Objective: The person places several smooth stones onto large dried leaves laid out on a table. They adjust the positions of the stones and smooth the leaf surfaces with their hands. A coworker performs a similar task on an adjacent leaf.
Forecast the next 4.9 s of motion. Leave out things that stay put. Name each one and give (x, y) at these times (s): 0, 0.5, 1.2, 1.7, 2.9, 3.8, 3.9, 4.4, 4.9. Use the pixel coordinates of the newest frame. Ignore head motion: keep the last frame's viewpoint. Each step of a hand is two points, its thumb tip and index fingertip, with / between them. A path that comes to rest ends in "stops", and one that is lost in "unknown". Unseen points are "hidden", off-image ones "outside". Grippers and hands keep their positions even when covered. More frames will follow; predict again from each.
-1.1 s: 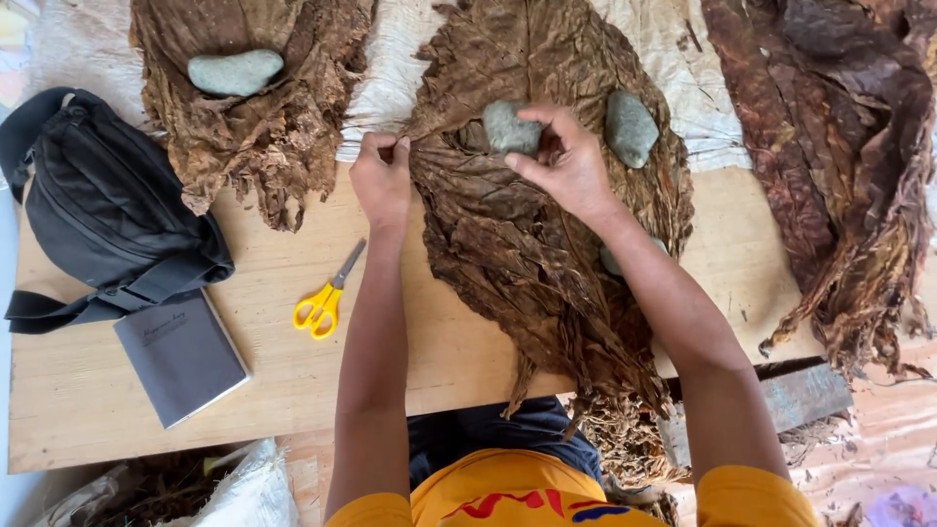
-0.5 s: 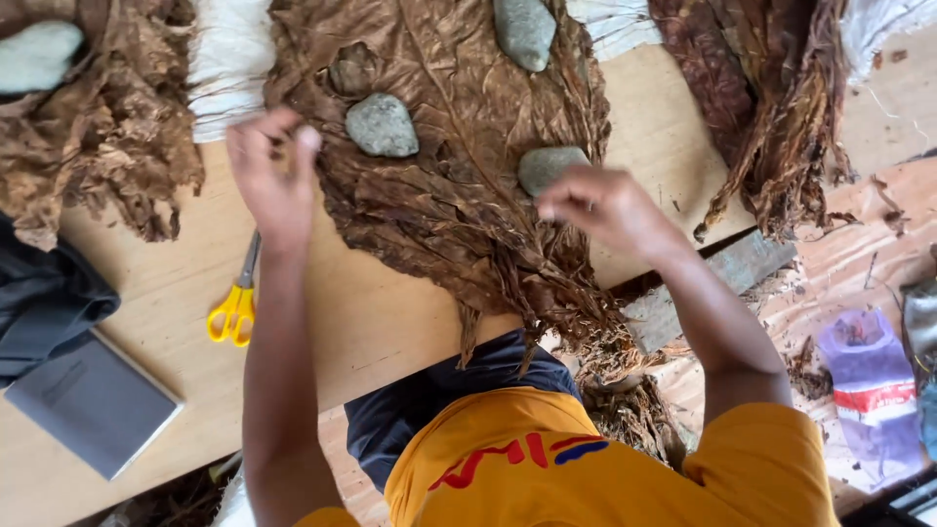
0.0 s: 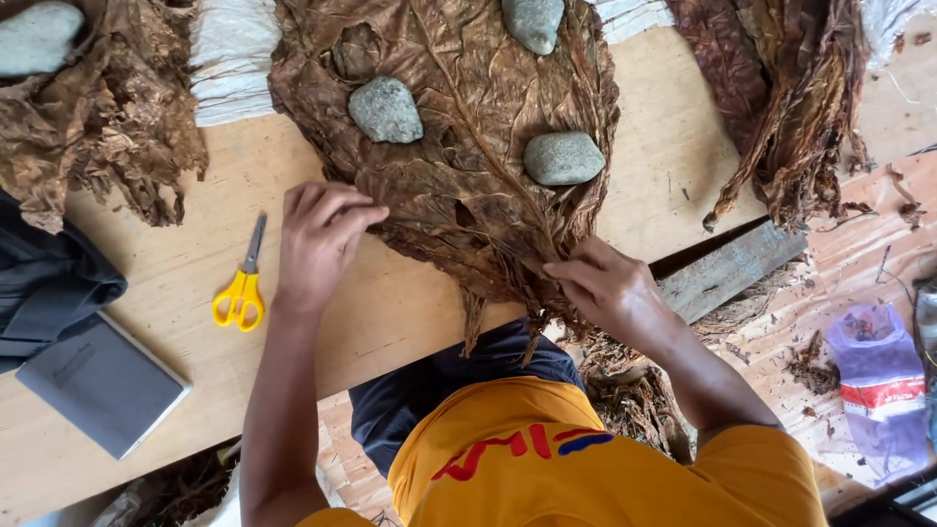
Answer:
left hand: (370, 209)/(382, 212) (375, 228)/(377, 230) (518, 142)/(471, 74) (515, 137)/(477, 81) stops
right hand: (561, 276)/(553, 275) (553, 318)/(535, 311) (549, 296)/(549, 295) outside outside outside outside outside outside

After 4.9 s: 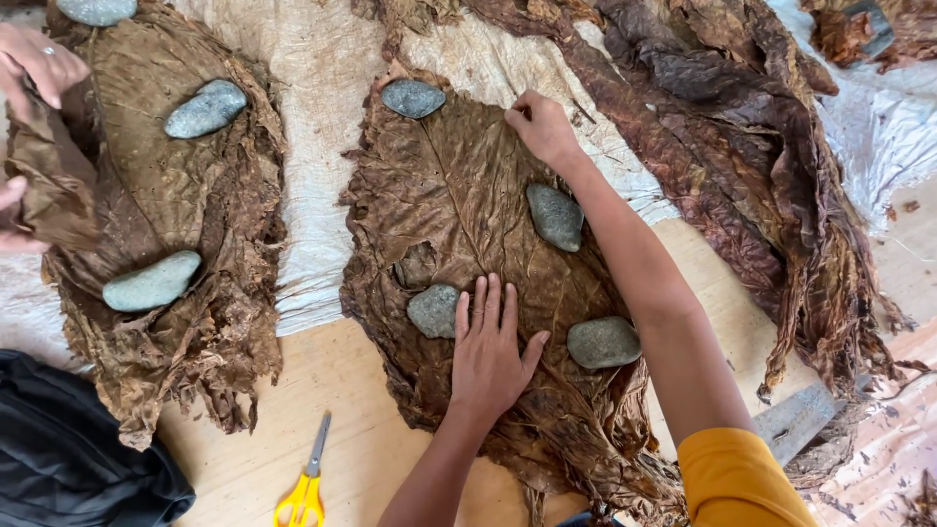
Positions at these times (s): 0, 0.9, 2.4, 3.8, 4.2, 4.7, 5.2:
left hand: (547, 333)/(510, 285) (545, 333)/(526, 290) (544, 333)/(526, 297) (545, 337)/(526, 294) (546, 336)/(527, 300) (604, 368)/(592, 351) outside
right hand: (508, 117)/(509, 124) (527, 102)/(541, 119) (372, 219)/(378, 161) (373, 234)/(356, 247) (354, 237)/(317, 226) (577, 171)/(572, 159) (576, 188)/(571, 184)

